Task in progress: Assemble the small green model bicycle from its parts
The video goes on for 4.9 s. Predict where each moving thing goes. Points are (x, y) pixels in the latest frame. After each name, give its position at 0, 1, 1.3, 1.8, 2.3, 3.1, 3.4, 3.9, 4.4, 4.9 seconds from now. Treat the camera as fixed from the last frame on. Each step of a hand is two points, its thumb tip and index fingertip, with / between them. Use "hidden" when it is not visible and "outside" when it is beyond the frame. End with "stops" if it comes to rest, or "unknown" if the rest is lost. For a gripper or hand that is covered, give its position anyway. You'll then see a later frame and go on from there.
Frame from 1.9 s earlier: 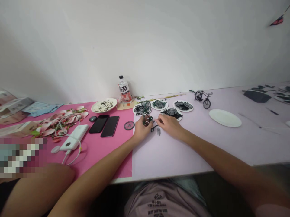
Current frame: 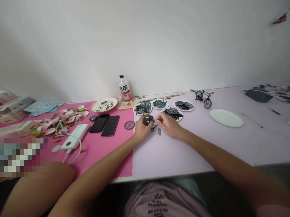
small thin screwdriver: (157, 121) (157, 120) (157, 120) (158, 120) (157, 121) (157, 121) (156, 120) (162, 117) stops
right hand: (157, 121)/(158, 121) (157, 121)/(158, 122) (157, 120)/(159, 123) (157, 122)/(158, 122) (157, 122)/(160, 123) (156, 120)/(158, 123) (156, 121)/(157, 122) (159, 116)/(159, 119) (159, 119)/(160, 116) (157, 119)/(158, 118)

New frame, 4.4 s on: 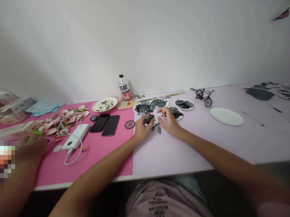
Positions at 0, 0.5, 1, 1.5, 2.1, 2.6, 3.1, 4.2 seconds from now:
partly assembled green model bicycle: (149, 114) (152, 115) (151, 115) (148, 113) (143, 110) (143, 111) (142, 111) (145, 113)
small thin screwdriver: (163, 116) (162, 117) (161, 121) (162, 115) (165, 115) (162, 114) (162, 114) (157, 120)
left hand: (154, 119)/(152, 120) (155, 121)/(154, 120) (155, 121)/(154, 119) (153, 118)/(151, 117) (148, 114)/(147, 113) stops
right hand: (159, 118)/(160, 115) (157, 118)/(158, 117) (156, 122)/(160, 122) (157, 119)/(163, 119) (161, 117)/(166, 116) (160, 121)/(163, 120) (162, 120)/(164, 120) (155, 128)/(154, 130)

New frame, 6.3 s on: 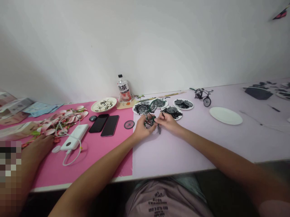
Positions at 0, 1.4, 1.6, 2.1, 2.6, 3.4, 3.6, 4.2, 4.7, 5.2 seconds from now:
partly assembled green model bicycle: (150, 115) (133, 106) (133, 106) (134, 106) (135, 107) (136, 108) stops
small thin screwdriver: (163, 115) (161, 121) (160, 122) (161, 118) (163, 121) (165, 121) (166, 120) (163, 125) stops
left hand: (157, 124)/(154, 116) (139, 108)/(137, 111) (140, 108)/(138, 111) (141, 108)/(138, 112) (142, 109)/(139, 111) (143, 110)/(141, 112) (145, 111)/(144, 112) (145, 112)/(142, 113) (145, 112)/(142, 112) (146, 111)/(144, 113)
right hand: (154, 119)/(164, 119) (156, 120)/(154, 121) (157, 124)/(156, 127) (161, 119)/(159, 121) (158, 123)/(160, 124) (161, 124)/(163, 124) (162, 123)/(164, 124) (158, 128)/(158, 129) stops

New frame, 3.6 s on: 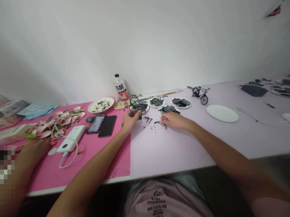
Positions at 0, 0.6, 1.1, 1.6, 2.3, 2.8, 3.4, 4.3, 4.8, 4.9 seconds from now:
partly assembled green model bicycle: (134, 108) (136, 108) (135, 108) (135, 109) (142, 111) (147, 112) (147, 113) (147, 112) (143, 112) (143, 112)
small thin screwdriver: (164, 119) (160, 124) (160, 124) (160, 124) (160, 115) stops
left hand: (142, 110)/(141, 112) (142, 112)/(140, 113) (142, 111)/(139, 111) (143, 111)/(141, 113) (150, 118)/(147, 117) (155, 120)/(153, 120) (154, 121)/(152, 121) (154, 121)/(151, 122) (149, 118)/(148, 120) (149, 118)/(148, 119)
right hand: (160, 122)/(162, 123) (156, 127)/(156, 129) (156, 127)/(155, 127) (155, 128)/(155, 129) (154, 117)/(154, 118) (154, 118)/(153, 119) (152, 119)/(153, 118) (151, 119)/(154, 117) (154, 116)/(155, 117) (154, 118)/(155, 119)

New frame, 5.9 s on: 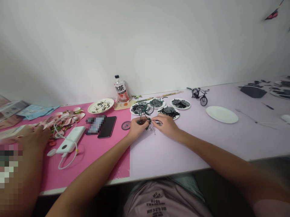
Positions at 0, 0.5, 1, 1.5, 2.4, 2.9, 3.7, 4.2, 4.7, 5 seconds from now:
right hand: (153, 121)/(151, 121) (155, 122)/(155, 120) stops

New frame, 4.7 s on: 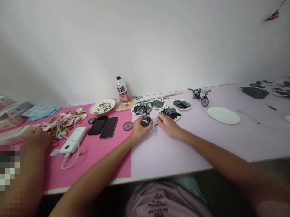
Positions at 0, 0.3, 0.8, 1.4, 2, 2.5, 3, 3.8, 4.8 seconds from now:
partly assembled green model bicycle: (146, 115) (146, 115) (146, 116) (146, 116) (146, 115) (150, 116) (150, 116) (151, 111) (149, 116)
small thin screwdriver: (156, 120) (156, 120) (156, 120) (155, 119) (158, 115) (158, 115) (159, 122) (164, 112) (160, 122)
left hand: (152, 123)/(150, 119) (152, 123)/(149, 118) (152, 122)/(150, 119) (152, 123)/(150, 118) (146, 120)/(149, 118) (149, 122)/(151, 121) (150, 120)/(152, 119) (149, 117)/(149, 115) (155, 122)/(153, 118)
right hand: (156, 119)/(158, 123) (156, 121)/(157, 122) (156, 121)/(158, 123) (156, 119)/(161, 124) (156, 117)/(161, 122) (155, 122)/(161, 121) (155, 123)/(161, 122) (156, 119)/(164, 117) (156, 122)/(162, 122)

